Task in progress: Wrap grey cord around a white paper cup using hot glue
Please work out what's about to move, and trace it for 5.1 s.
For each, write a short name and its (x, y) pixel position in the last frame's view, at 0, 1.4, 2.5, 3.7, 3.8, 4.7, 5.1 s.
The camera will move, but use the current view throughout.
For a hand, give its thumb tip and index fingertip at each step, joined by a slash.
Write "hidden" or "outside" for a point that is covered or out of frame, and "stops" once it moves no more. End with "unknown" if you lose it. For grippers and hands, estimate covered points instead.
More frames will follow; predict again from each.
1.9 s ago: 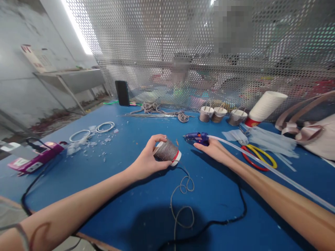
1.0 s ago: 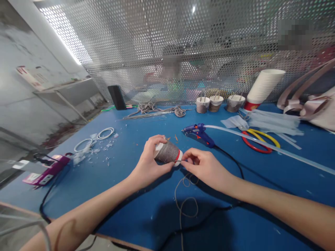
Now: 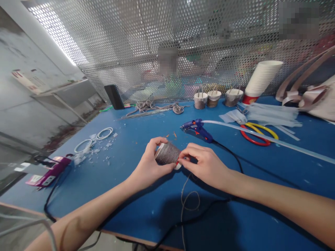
grey cord strand: (187, 196) (188, 195) (188, 196) (189, 196) (189, 195) (190, 188) (190, 188)
left hand: (175, 163)/(167, 144) (174, 166)/(169, 145) (177, 170)/(171, 144) (175, 166)/(170, 150) (174, 164)/(169, 146) (175, 162)/(165, 143) (178, 167)/(166, 142)
right hand: (180, 159)/(181, 164) (181, 157)/(184, 160) (178, 161)/(184, 166) (180, 159)/(184, 165) (181, 161)/(184, 167) (199, 152)/(200, 157) (208, 138)/(214, 131)

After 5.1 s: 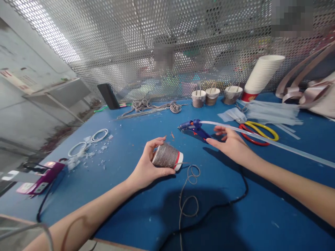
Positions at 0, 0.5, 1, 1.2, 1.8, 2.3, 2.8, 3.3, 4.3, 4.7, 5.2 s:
blue hot glue gun: (195, 129) (192, 127) (205, 142) (208, 162) (201, 167) (201, 167) (202, 165) (204, 160) (205, 161) (200, 170) (207, 155)
left hand: (175, 171)/(162, 145) (173, 164)/(161, 144) (171, 161)/(159, 141) (171, 160)/(160, 141) (173, 162)/(162, 142) (172, 162)/(162, 143) (172, 163)/(162, 143) (173, 163)/(163, 144) (172, 166)/(163, 145) (173, 164)/(163, 143) (172, 167)/(163, 146)
right hand: (206, 139)/(213, 132) (191, 132)/(189, 129) (199, 149)/(203, 153) (199, 169)/(205, 174) (195, 172)/(202, 178) (196, 172)/(202, 177) (197, 171)/(202, 177) (197, 167)/(206, 175) (198, 167)/(207, 177) (195, 176)/(203, 183) (200, 162)/(207, 176)

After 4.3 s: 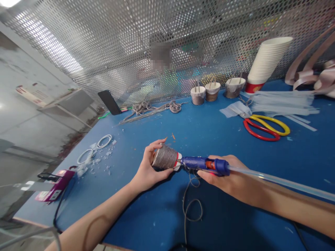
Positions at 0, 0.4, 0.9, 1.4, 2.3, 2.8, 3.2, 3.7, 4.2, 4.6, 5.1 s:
blue hot glue gun: (205, 165) (200, 174) (206, 158) (207, 158) (208, 131) (198, 128) (193, 142) (195, 129) (187, 121) (190, 123) (191, 125)
grey cord strand: (191, 199) (191, 199) (191, 199) (191, 199) (191, 199) (191, 199) (191, 199) (191, 199) (191, 199) (191, 199) (186, 193)
left hand: (174, 169)/(163, 149) (174, 167)/(163, 147) (173, 170)/(163, 149) (173, 173)/(163, 151) (172, 167)/(161, 147) (172, 167)/(161, 147) (173, 166)/(161, 147) (172, 167)/(161, 146) (171, 165)/(161, 145) (169, 164)/(159, 145) (170, 162)/(159, 143)
right hand: (199, 169)/(209, 180) (197, 180)/(206, 187) (201, 165)/(210, 178) (201, 165)/(209, 180) (200, 136)/(205, 148) (195, 134)/(199, 133) (200, 145)/(196, 136) (199, 133)/(193, 127) (189, 125)/(190, 127) (192, 129)/(192, 121) (183, 157)/(184, 150)

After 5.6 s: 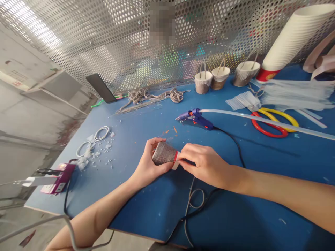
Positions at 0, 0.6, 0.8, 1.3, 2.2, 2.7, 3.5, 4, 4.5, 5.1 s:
cord-wrapped paper cup: (165, 154) (167, 158) (167, 159) (169, 161) (170, 154) (168, 153) (168, 154) (166, 152) (161, 147) (166, 148)
left hand: (172, 162)/(164, 142) (174, 168)/(168, 145) (176, 172)/(167, 147) (172, 173)/(167, 148) (167, 165)/(167, 144) (171, 165)/(163, 147) (174, 165)/(164, 160) (170, 161)/(161, 160) (167, 157)/(158, 153) (171, 159)/(164, 152)
right hand: (180, 161)/(179, 163) (181, 160)/(181, 163) (181, 161)/(181, 163) (182, 159)/(182, 162) (179, 160)/(180, 163) (180, 161)/(180, 163) (180, 162)/(183, 166) (181, 162)/(182, 167) (206, 157)/(203, 155) (190, 124)/(191, 119)

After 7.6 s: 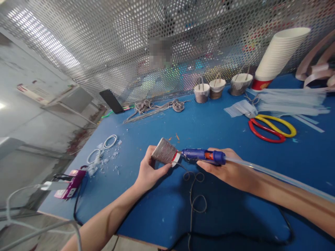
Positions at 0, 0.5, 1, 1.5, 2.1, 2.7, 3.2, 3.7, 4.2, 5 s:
cord-wrapped paper cup: (165, 152) (166, 152) (166, 152) (165, 151) (166, 152) (167, 152) (167, 152) (175, 164) (176, 172) (180, 175)
blue hot glue gun: (204, 155) (205, 156) (200, 165) (208, 133) (202, 132) (204, 124) (204, 124) (207, 127) stops
grey cord strand: (195, 194) (195, 194) (195, 194) (195, 194) (195, 194) (195, 194) (195, 194) (191, 217) stops
left hand: (171, 164)/(165, 154) (170, 164)/(166, 153) (171, 163)/(166, 155) (170, 161)/(164, 153) (172, 162)/(165, 154) (173, 163)/(166, 155) (172, 163)/(165, 155) (178, 175)/(172, 167) (180, 183)/(175, 176) (184, 186)/(178, 179)
right hand: (198, 163)/(205, 169) (198, 162)/(203, 171) (196, 171)/(207, 176) (203, 136)/(205, 147) (203, 135)/(205, 133) (209, 129)/(207, 131) (210, 130)/(209, 131) (187, 185)/(188, 168) (192, 190)/(189, 187) (196, 194)/(193, 193)

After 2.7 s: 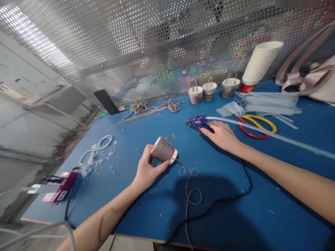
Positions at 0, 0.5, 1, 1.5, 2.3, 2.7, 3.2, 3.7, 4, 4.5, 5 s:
cord-wrapped paper cup: (164, 150) (164, 150) (171, 160) (173, 167) (176, 171) (177, 172) (178, 173) (178, 174) (177, 174) (177, 175) (177, 177)
grey cord strand: (191, 187) (191, 187) (187, 208) (188, 210) (188, 211) (188, 212) (188, 213) (189, 215) stops
left hand: (169, 160)/(162, 152) (169, 160)/(162, 152) (175, 171)/(168, 163) (177, 178)/(171, 171) (180, 181)/(174, 174) (181, 184)/(176, 174) (176, 179)/(175, 174) (181, 183)/(177, 176) (181, 183)/(175, 175) (182, 185)/(175, 175) (176, 181)/(171, 177)
right hand: (202, 128)/(201, 130) (203, 129)/(203, 130) (183, 178)/(184, 164) (188, 183)/(185, 180) (192, 187)/(189, 186) (191, 183)/(188, 188) (191, 182)/(189, 186) (191, 182)/(190, 187) (191, 182)/(189, 187) (189, 183)/(190, 187) (188, 185)/(192, 190)

